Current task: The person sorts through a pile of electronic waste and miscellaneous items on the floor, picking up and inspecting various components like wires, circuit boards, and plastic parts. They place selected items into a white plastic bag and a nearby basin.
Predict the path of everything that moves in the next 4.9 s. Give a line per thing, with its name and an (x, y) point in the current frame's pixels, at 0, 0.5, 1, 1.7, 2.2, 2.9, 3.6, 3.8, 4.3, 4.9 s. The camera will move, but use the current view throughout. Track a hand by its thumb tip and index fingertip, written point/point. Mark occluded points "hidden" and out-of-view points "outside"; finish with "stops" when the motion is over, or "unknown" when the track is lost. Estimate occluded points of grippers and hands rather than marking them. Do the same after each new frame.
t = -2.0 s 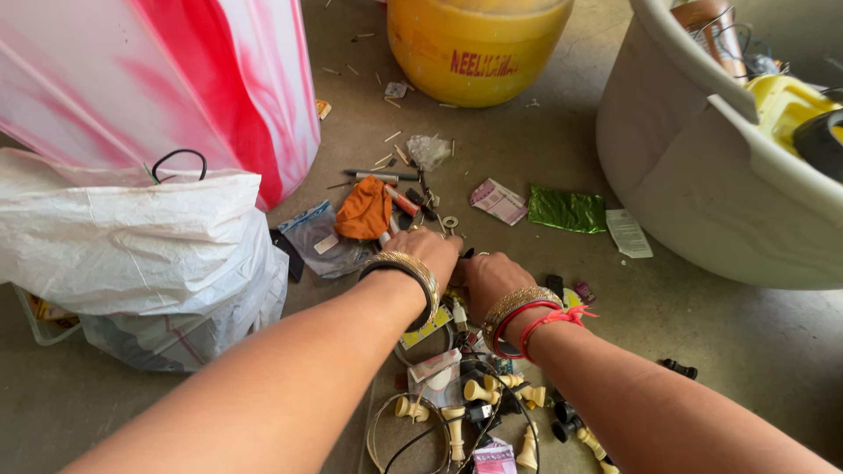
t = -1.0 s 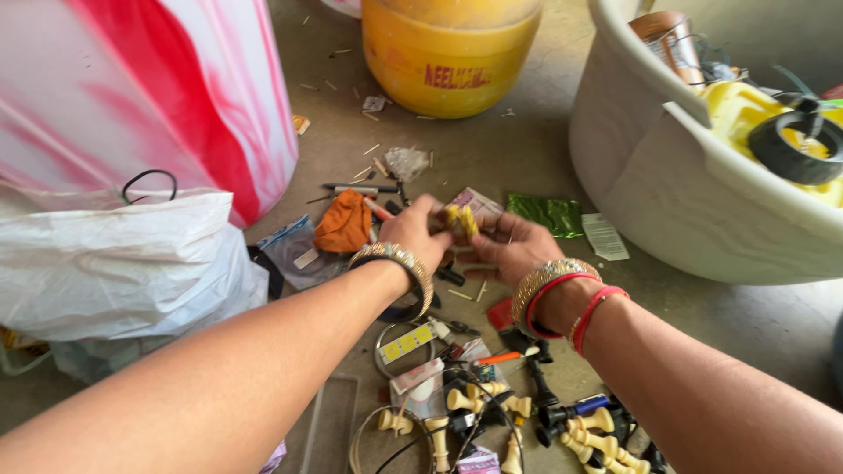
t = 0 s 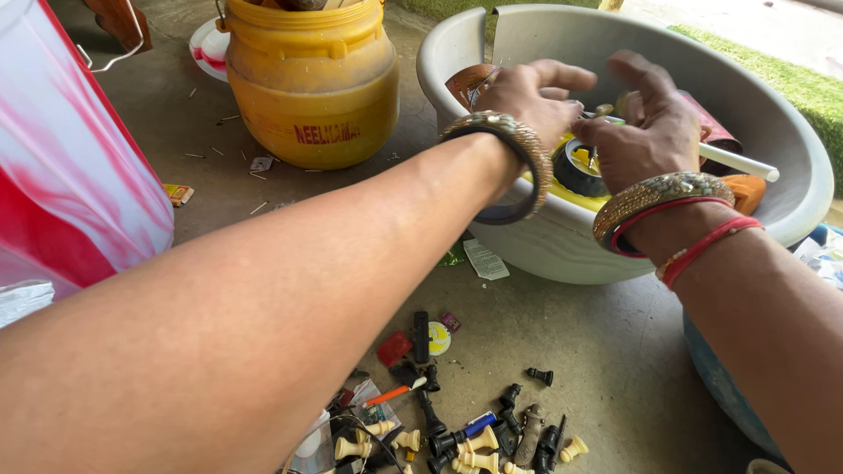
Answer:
orange cloth scrap: hidden hidden hidden (261, 279) (238, 258) (193, 311) stops
silver battery: hidden hidden hidden hidden (263, 355) (250, 319) (236, 281) (194, 241) (10, 205) outside
red-orange battery: hidden hidden hidden hidden (327, 303) (304, 289) (279, 274) (230, 263) (77, 250) outside
left hand: (574, 111)/(584, 82) (372, 165)/(383, 159) (266, 265)/(259, 237) (275, 303)/(276, 254) (270, 275)/(261, 250) (277, 353)/(281, 324) (258, 286)/(256, 271) (214, 235)/(214, 216) (47, 208)/(53, 184) outside
right hand: (571, 119)/(612, 46) (479, 174)/(454, 157) (330, 266)/(315, 247) (303, 284)/(291, 266) (357, 304)/(345, 309) (336, 326)/(329, 321) (265, 274)/(280, 266) (219, 241)/(238, 239) (44, 213)/(81, 209) outside

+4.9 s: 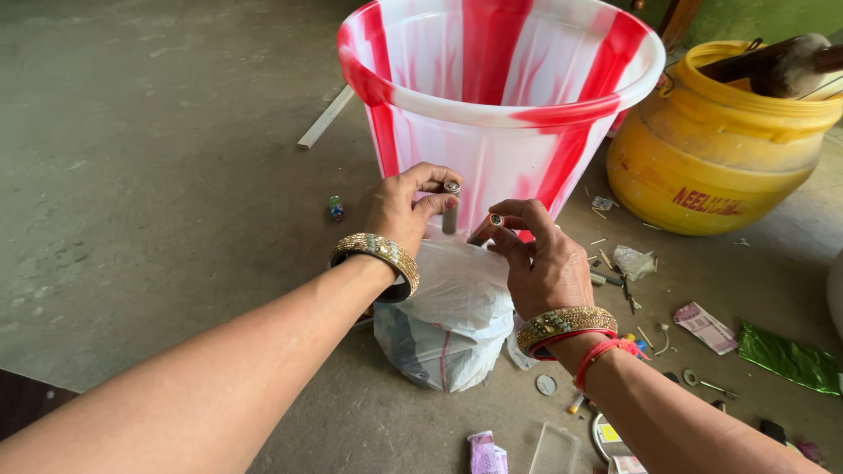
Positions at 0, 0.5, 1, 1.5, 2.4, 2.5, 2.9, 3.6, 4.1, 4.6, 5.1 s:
red-orange battery: (486, 229) (469, 253) (428, 260) (428, 260) (428, 260) (428, 260) (428, 260) hidden hidden hidden hidden
pink-white battery: (596, 388) (596, 388) (596, 388) (596, 388) (600, 368) (600, 366) (554, 259) (437, 245) hidden hidden hidden
orange battery: (614, 386) (614, 386) (614, 386) (614, 386) (608, 376) (605, 353) (590, 221) (454, 221) hidden hidden hidden
left hand: (452, 198)/(455, 183) (457, 228)/(462, 212) (554, 277)/(570, 264) (569, 385)/(581, 358) (580, 401)/(595, 350) (588, 387)/(596, 334) (554, 286)/(544, 229) (450, 271)/(433, 230) (450, 242)/(465, 216) (548, 268)/(571, 246) (603, 371)/(618, 358)
right hand: (494, 229)/(498, 213) (480, 235)/(478, 209) (580, 283)/(582, 268) (602, 415)/(613, 365) (600, 393)/(605, 372) (606, 349)/(618, 351) (584, 219)/(583, 226) (459, 221)/(465, 210) (475, 221)/(489, 226) (580, 260)/(588, 257) (641, 382)/(637, 366)

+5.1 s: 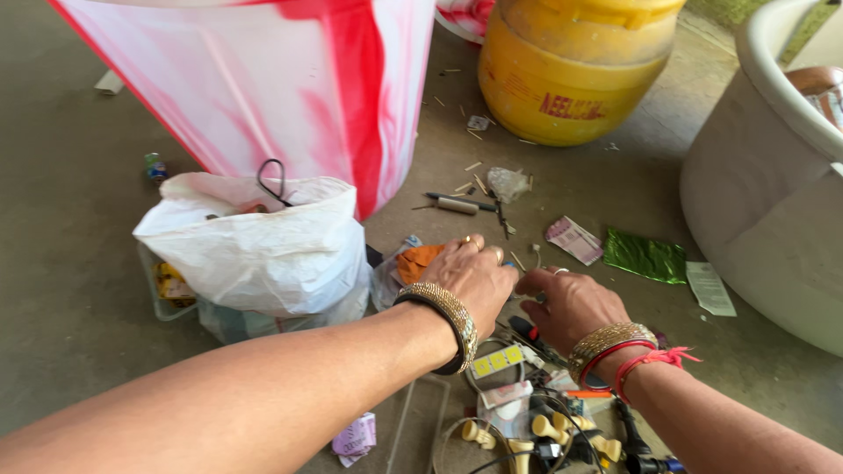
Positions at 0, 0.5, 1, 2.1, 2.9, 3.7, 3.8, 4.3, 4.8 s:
small white plastic connector: hidden hidden hidden hidden (577, 294) (740, 183) (832, 156) hidden hidden
metal-pronged electrical part: hidden hidden (567, 324) (594, 297) (617, 291) outside outside hidden hidden
left hand: (485, 303)/(501, 286) (501, 332)/(513, 320) (504, 310)/(512, 295) (514, 343)/(523, 337) (569, 284)/(565, 281) (714, 188)/(711, 180) (800, 169)/(793, 158) outside (630, 256)/(642, 258)
right hand: (526, 306)/(523, 290) (535, 350)/(537, 328) (556, 336)/(543, 302) (583, 310)/(580, 306) (594, 313)/(598, 304) (797, 182)/(788, 169) outside outside (734, 243)/(721, 225)

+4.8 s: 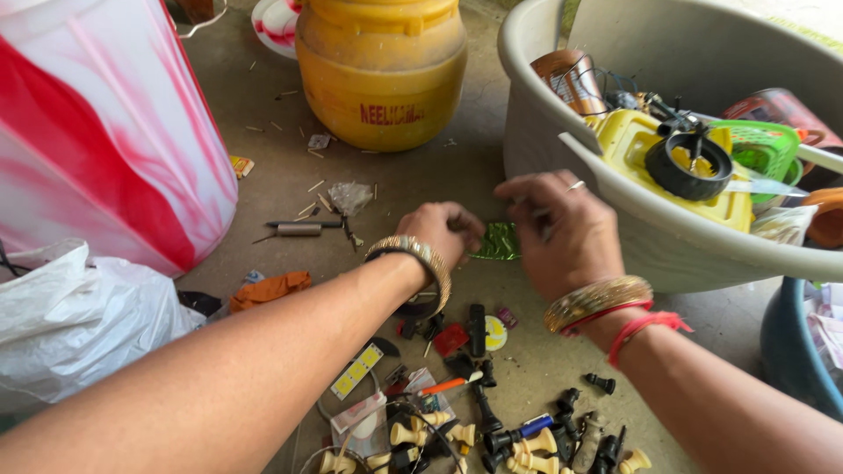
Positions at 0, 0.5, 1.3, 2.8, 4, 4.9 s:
red plastic piece: (450, 340) (452, 336) (455, 331) (637, 161) (614, 158) (614, 158)
folded pink and blue paper note: (360, 423) (360, 423) (360, 423) (360, 423) (360, 423) (302, 370)
left hand: (466, 234)/(478, 233) (444, 334)/(451, 309) (436, 332)/(442, 320) (597, 163)/(589, 149) (372, 379)/(373, 362) (325, 305)/(332, 297)
right hand: (519, 207)/(504, 193) (475, 342)/(465, 300) (482, 362)/(481, 321) (633, 192)/(645, 142) (425, 381)/(430, 373) (403, 403)/(393, 359)

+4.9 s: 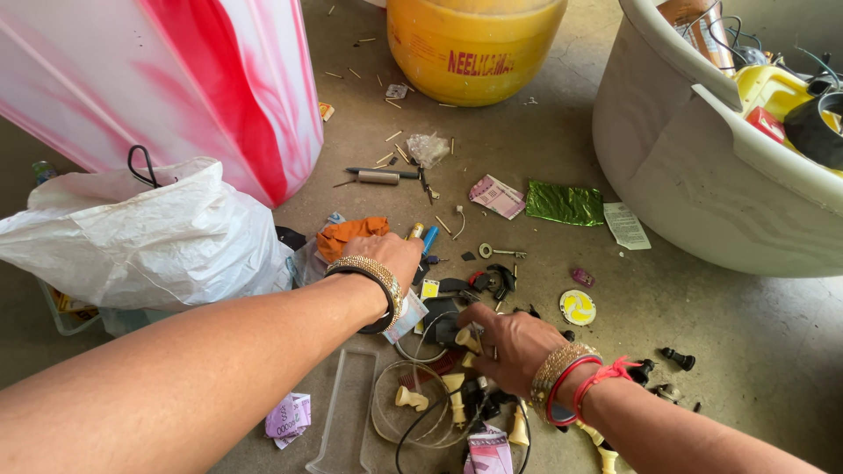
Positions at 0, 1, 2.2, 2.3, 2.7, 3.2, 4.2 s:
black USB cable: (481, 395) (521, 306) (544, 151) (537, 130) (488, 107) (452, 187) (482, 167)
cream plastic strip loop: hidden (498, 271) (483, 259) stops
left hand: (403, 261)/(407, 254) (456, 385)/(438, 353) (520, 145)/(509, 180) (509, 108)/(503, 156) (426, 70)/(442, 89) (399, 114)/(383, 126) (488, 169)/(468, 176)
right hand: (477, 364)/(466, 321) (501, 273)/(522, 251) (540, 203)/(518, 190) (520, 210)/(491, 180) (453, 204)/(431, 209) (502, 205)/(500, 206) (525, 152)/(511, 160)

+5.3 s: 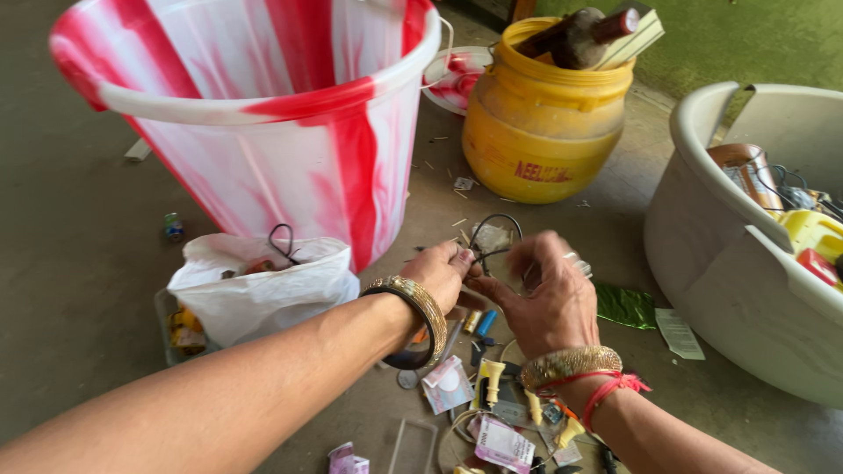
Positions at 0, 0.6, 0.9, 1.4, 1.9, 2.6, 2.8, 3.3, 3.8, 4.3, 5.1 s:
black USB cable: (490, 241) (443, 226) (404, 238) (323, 192) (294, 234) hidden hidden hidden hidden hidden (280, 280)
white plastic bag: (263, 290) (263, 290) (257, 326) (292, 316) (304, 327) (296, 332) (299, 335) (299, 335) (318, 326) (304, 329) (262, 297)
left hand: (469, 253)/(475, 273) (381, 220)/(401, 230) (394, 232)/(402, 252) (274, 248)/(276, 234) (253, 253)/(255, 242) (266, 229)/(258, 225) (260, 221)/(254, 220) (254, 225)/(245, 220) (294, 232)/(304, 213) (325, 235)/(328, 239) (399, 308)/(413, 283)
right hand: (476, 283)/(515, 258) (452, 213)/(430, 232) (397, 185)/(370, 193) (288, 140)/(280, 124) (265, 231)/(259, 216) (283, 274)/(275, 271) (285, 283)/(262, 282) (254, 257)/(243, 243) (360, 252)/(370, 228) (346, 217)/(350, 212) (465, 384)/(436, 339)

